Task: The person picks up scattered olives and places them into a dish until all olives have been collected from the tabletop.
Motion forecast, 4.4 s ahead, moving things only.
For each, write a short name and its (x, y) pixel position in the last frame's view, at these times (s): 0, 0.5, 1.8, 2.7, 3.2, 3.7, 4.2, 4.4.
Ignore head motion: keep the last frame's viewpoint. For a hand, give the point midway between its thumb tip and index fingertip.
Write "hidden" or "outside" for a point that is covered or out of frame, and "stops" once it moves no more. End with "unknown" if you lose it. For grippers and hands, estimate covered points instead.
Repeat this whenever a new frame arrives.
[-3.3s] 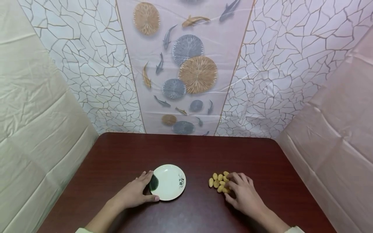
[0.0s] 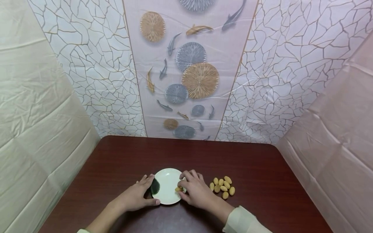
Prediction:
yellow olive: (212, 186) (212, 186) (212, 186) (212, 188) (212, 188) (209, 186) (201, 185) (197, 185)
right hand: (182, 190) (184, 188) (209, 187) (213, 188) (213, 188) (210, 187) (203, 185) (199, 185)

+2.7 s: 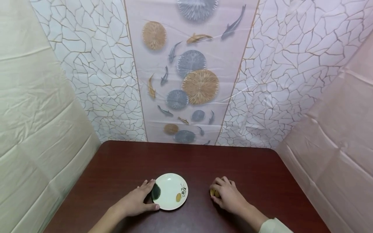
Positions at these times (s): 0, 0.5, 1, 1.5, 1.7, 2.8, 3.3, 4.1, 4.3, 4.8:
yellow olive: (212, 192) (212, 192) (210, 190) (202, 190) (198, 189) (183, 189) (180, 190) (177, 192) (176, 193) (166, 197)
right hand: (214, 192) (214, 192) (211, 191) (204, 189) (199, 189) (185, 189) (182, 188) (179, 191) stops

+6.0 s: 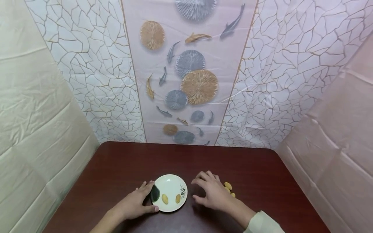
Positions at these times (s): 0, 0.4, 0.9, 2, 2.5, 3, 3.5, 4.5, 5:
yellow olive: (216, 194) (216, 194) (216, 194) (216, 194) (215, 194) (210, 193) (203, 191) (193, 188) (189, 187)
right hand: (196, 189) (201, 189) (208, 188) (216, 194) (216, 195) (210, 193) (204, 191) (194, 188) (190, 187)

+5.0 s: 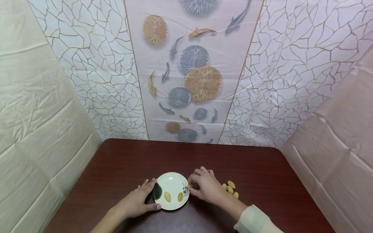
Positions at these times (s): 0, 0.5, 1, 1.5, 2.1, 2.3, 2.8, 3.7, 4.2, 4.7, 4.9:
yellow olive: (192, 186) (188, 186) (185, 187) (184, 189) (175, 180) stops
right hand: (192, 186) (189, 186) (187, 187) (186, 188) (187, 187) (188, 187) (193, 187) (206, 188) (211, 189) (215, 188) (217, 189)

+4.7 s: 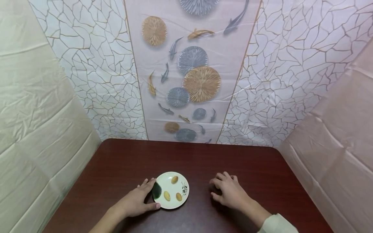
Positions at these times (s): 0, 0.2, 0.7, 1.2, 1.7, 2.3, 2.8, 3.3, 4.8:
yellow olive: (225, 192) (225, 192) (225, 192) (225, 192) (225, 193) (226, 193) (223, 192) (218, 191) (197, 190)
right hand: (214, 187) (216, 188) (220, 191) (224, 194) (226, 194) (228, 193) (225, 192) (219, 190) (197, 190)

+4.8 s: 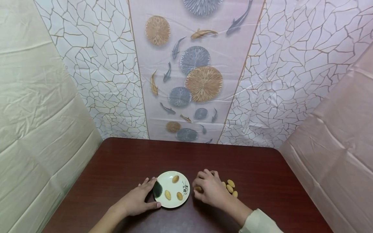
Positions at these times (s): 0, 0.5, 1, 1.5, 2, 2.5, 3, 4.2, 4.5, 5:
yellow olive: (198, 189) (193, 189) (188, 189) (186, 189) (185, 189) (185, 189) (180, 184) stops
right hand: (198, 189) (192, 189) (188, 190) (186, 190) (186, 190) (185, 190) (185, 189) (197, 189) (202, 190) (210, 191)

